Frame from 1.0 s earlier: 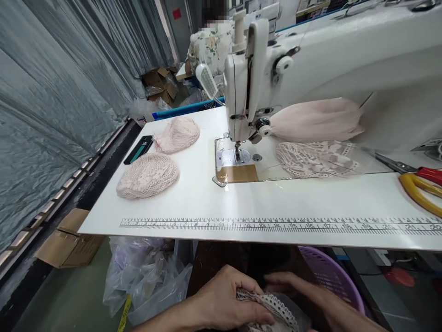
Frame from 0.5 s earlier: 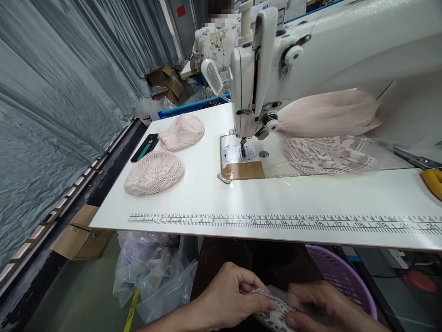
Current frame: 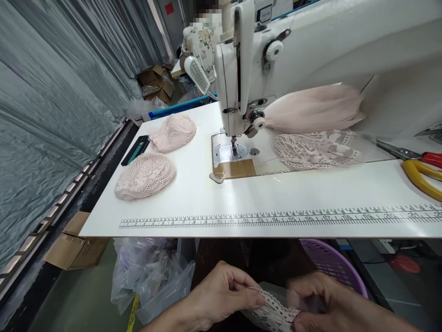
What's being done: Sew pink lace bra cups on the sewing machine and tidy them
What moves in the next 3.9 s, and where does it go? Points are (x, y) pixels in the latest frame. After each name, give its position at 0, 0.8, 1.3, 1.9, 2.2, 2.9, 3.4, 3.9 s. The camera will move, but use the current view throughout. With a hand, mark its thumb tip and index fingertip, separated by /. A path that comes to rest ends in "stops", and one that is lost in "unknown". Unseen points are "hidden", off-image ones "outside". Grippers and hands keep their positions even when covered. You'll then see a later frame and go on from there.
pink lace bra cup piece: (273, 309) (258, 287) (258, 285) (279, 315) (272, 313) (275, 305) (275, 309) (278, 311)
left hand: (274, 304)/(269, 304) (268, 301)/(270, 302) (264, 294)/(275, 282) (278, 313)/(270, 308) (277, 320)/(261, 305) (272, 321)/(259, 303) outside/(266, 306) (273, 316)/(267, 307)

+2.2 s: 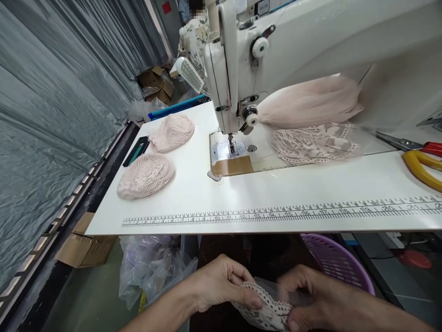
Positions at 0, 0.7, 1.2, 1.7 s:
left hand: (270, 310)/(257, 297) (267, 313)/(257, 296) (266, 323)/(263, 299) (269, 308)/(264, 300)
right hand: (288, 327)/(294, 315) (278, 313)/(293, 315) (272, 308)/(291, 311) (272, 311)/(291, 317)

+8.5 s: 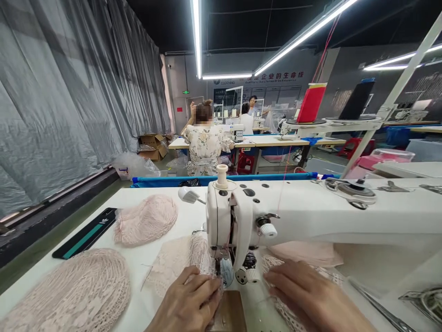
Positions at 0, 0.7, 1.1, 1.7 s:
pink lace bra cup piece: (193, 260) (186, 262) (184, 262) (186, 259)
pink lace bra cup piece: hidden (238, 298) (229, 288) (232, 287)
left hand: (219, 298)/(223, 295) (217, 303)/(215, 300) (216, 296)/(215, 297) (217, 292)/(216, 293)

